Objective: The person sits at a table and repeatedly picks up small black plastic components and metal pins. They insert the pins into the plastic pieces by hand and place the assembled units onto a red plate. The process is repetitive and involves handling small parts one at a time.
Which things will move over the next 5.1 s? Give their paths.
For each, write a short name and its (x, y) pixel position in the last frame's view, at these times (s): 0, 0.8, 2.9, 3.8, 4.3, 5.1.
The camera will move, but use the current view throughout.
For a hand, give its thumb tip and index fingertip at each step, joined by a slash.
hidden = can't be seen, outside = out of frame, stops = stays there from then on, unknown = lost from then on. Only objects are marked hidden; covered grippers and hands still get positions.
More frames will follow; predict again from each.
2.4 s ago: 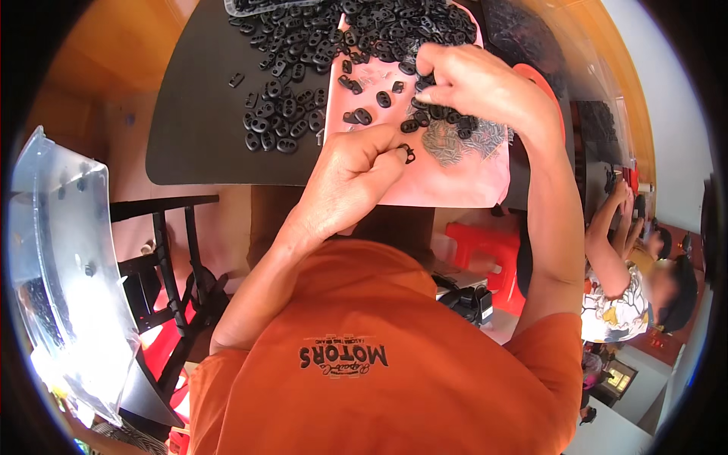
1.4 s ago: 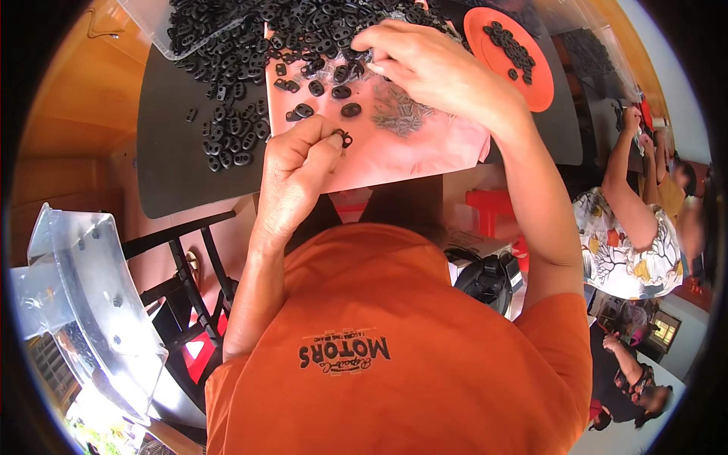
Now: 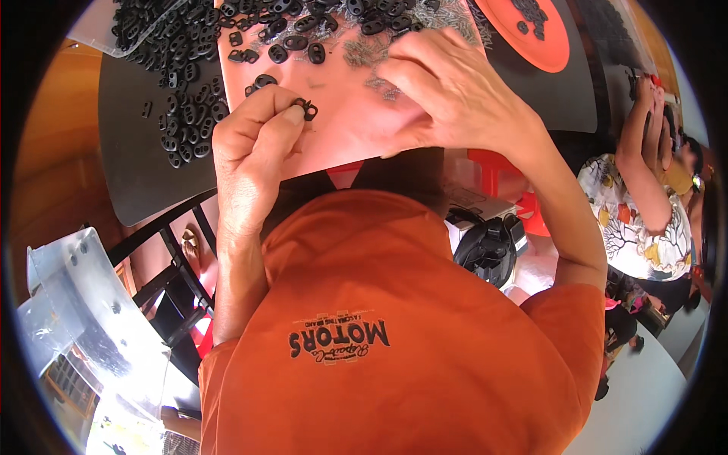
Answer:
black plastic cord-lock insert: (306, 109) (308, 107) (338, 97) (344, 95) (349, 99) (349, 105)
small metal spring: hidden hidden hidden (336, 82) (341, 87) (347, 94)
left hand: (294, 108)/(307, 120) (297, 108)/(313, 114) (321, 98)/(350, 79) (337, 100)/(345, 109) (339, 104)/(348, 112) unknown
right hand: (391, 123)/(393, 72) (375, 34)/(392, 14) (377, 79)/(361, 61) (343, 82)/(363, 79) (348, 86)/(373, 86) (361, 95)/(368, 91)

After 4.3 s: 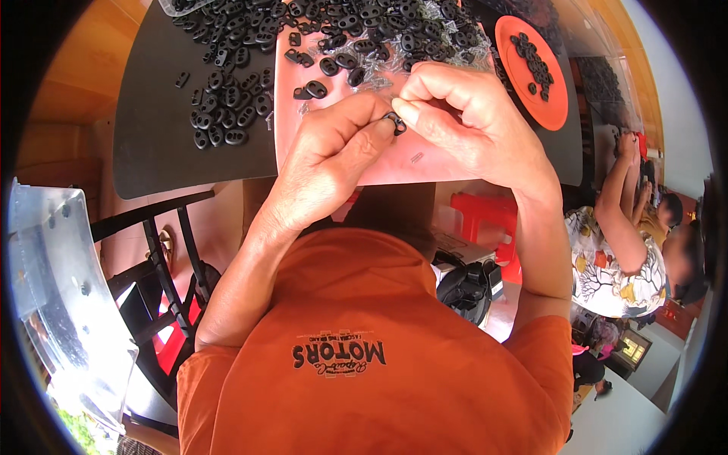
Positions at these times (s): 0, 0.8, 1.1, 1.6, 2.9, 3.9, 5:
black plastic cord-lock insert: (395, 124) (394, 129) (393, 131) (390, 139) (390, 134) (393, 135) (384, 119)
black oval cord-lock shell: hidden (416, 63) (416, 63) (416, 63) (382, 62) (374, 68) (392, 111)
small metal spring: (394, 110) (400, 118) hidden hidden (403, 127) (405, 127) (399, 115)
right hand: (403, 111)/(421, 116) (411, 122)/(419, 120) (413, 129)/(427, 132) (403, 136)/(410, 135) (402, 72)/(395, 57) (388, 73)/(387, 59) (399, 114)/(394, 113)

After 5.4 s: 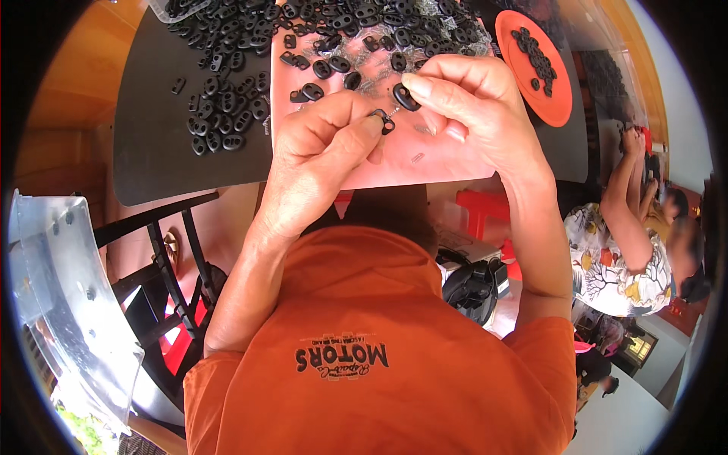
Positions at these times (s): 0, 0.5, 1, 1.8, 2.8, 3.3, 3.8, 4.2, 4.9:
black plastic cord-lock insert: (383, 122) (389, 125) (390, 122) (383, 122) (388, 135) (390, 134) (392, 134) (394, 134) hidden
black oval cord-lock shell: (405, 97) (407, 103) (402, 111) (391, 117) (392, 142) (391, 143) (396, 134) (395, 139) (389, 149)
left hand: (373, 119)/(384, 132) (381, 126)/(389, 136) (381, 130)/(379, 146) (378, 132)/(388, 139) (373, 123)/(379, 147) (372, 129)/(386, 149) (373, 129)/(370, 152) (368, 131)/(365, 155) (373, 133)/(369, 158)
right hand: (409, 81)/(426, 116) (408, 89)/(422, 116) (404, 100)/(417, 119) (393, 108)/(411, 123) (394, 156)/(398, 117) (384, 158)/(416, 140) (381, 155)/(403, 131) (386, 155)/(404, 126) (404, 140)/(416, 143)

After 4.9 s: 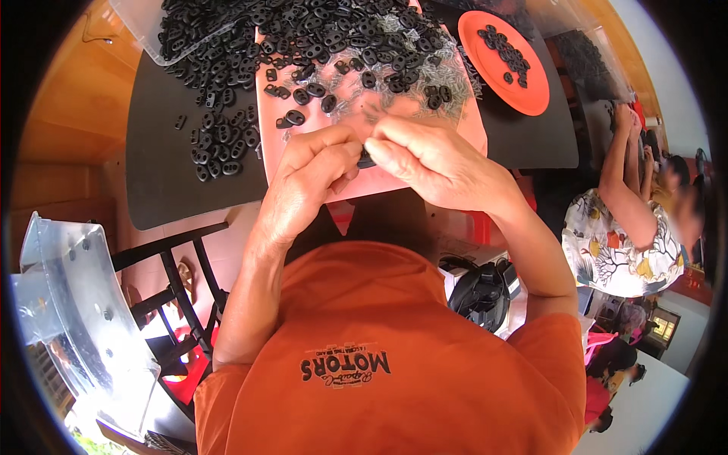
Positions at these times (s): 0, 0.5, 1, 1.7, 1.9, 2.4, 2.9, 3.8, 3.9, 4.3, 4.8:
black oval cord-lock shell: (365, 159) (387, 179) (402, 172) (392, 159) (392, 159) (394, 178) (483, 76) hidden hidden hidden hidden
left hand: (350, 147)/(350, 170) (403, 189)/(374, 172) (397, 160)/(392, 170) (375, 144)/(388, 161) (375, 144)/(385, 169) (380, 162)/(383, 190) (386, 164)/(367, 186) (381, 161)/(354, 175) stops
right hand: (376, 149)/(390, 151) (398, 165)/(409, 194) (402, 160)/(411, 170) (401, 169)/(399, 149) (407, 173)/(410, 133) (393, 195)/(409, 169) (493, 82)/(484, 96) (394, 85)/(395, 80) (393, 85)/(393, 80) (384, 64)/(376, 57) (385, 77)/(378, 69)

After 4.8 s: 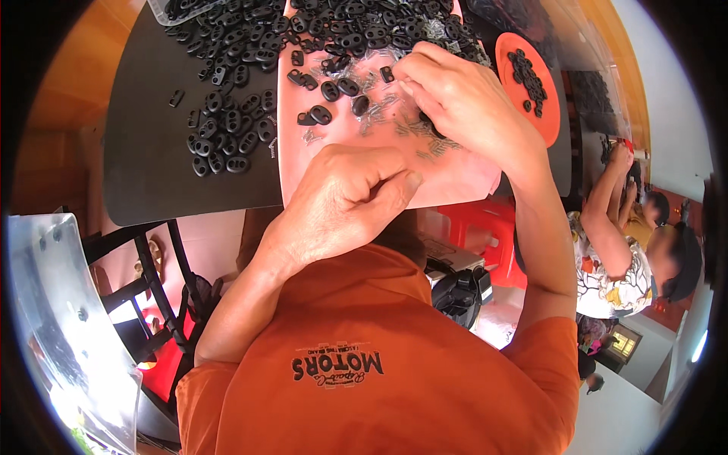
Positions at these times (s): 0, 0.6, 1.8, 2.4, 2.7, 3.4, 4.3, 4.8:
black plastic cord-lock insert: (387, 74) (385, 76) (403, 114) (397, 171) (389, 183) hidden (378, 184) (381, 189)
left hand: (407, 180)/(378, 192) (409, 178)/(377, 191) (403, 146)/(399, 168) (382, 179)/(393, 179) (384, 196)/(387, 183) (381, 202)/(388, 196) (376, 196)/(383, 194) (373, 188)/(375, 203)
right hand: (417, 85)/(411, 74) (410, 79)/(398, 68) (416, 125)/(415, 107) (399, 185)/(409, 152) (402, 177)/(414, 171) (396, 195)/(418, 195) (389, 193)/(412, 190) (412, 184)/(409, 182)

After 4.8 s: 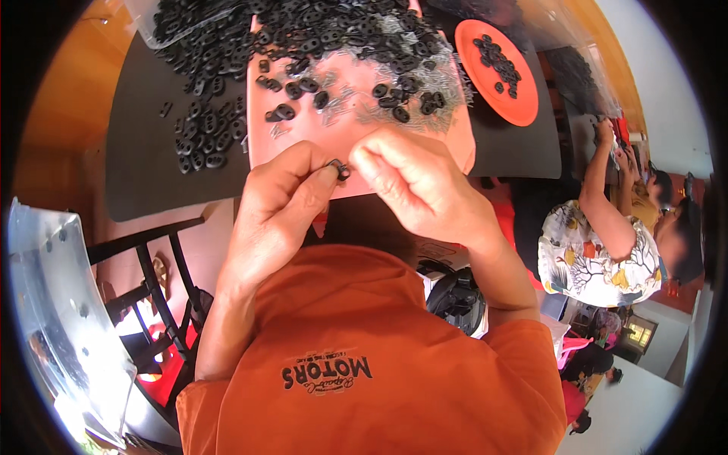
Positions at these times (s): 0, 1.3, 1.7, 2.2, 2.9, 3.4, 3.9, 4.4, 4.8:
black plastic cord-lock insert: (339, 171) (346, 144) (338, 134) (358, 174) (357, 150) (352, 152) (334, 137) (314, 140) (315, 143)
left hand: (331, 170)/(335, 185) (328, 147)/(340, 151) (326, 132)/(340, 135) (346, 169)/(341, 187) (333, 154)/(338, 160) (330, 157)/(331, 162) (318, 139)/(341, 133) (302, 133)/(323, 124) (301, 136)/(320, 122)
right hand: (365, 162)/(364, 162) (385, 64)/(381, 58) (357, 130)/(345, 112) (356, 162)/(367, 153) (392, 71)/(390, 65) (389, 78)/(382, 70) (383, 108)/(373, 99) (363, 133)/(371, 128) (356, 130)/(362, 123)

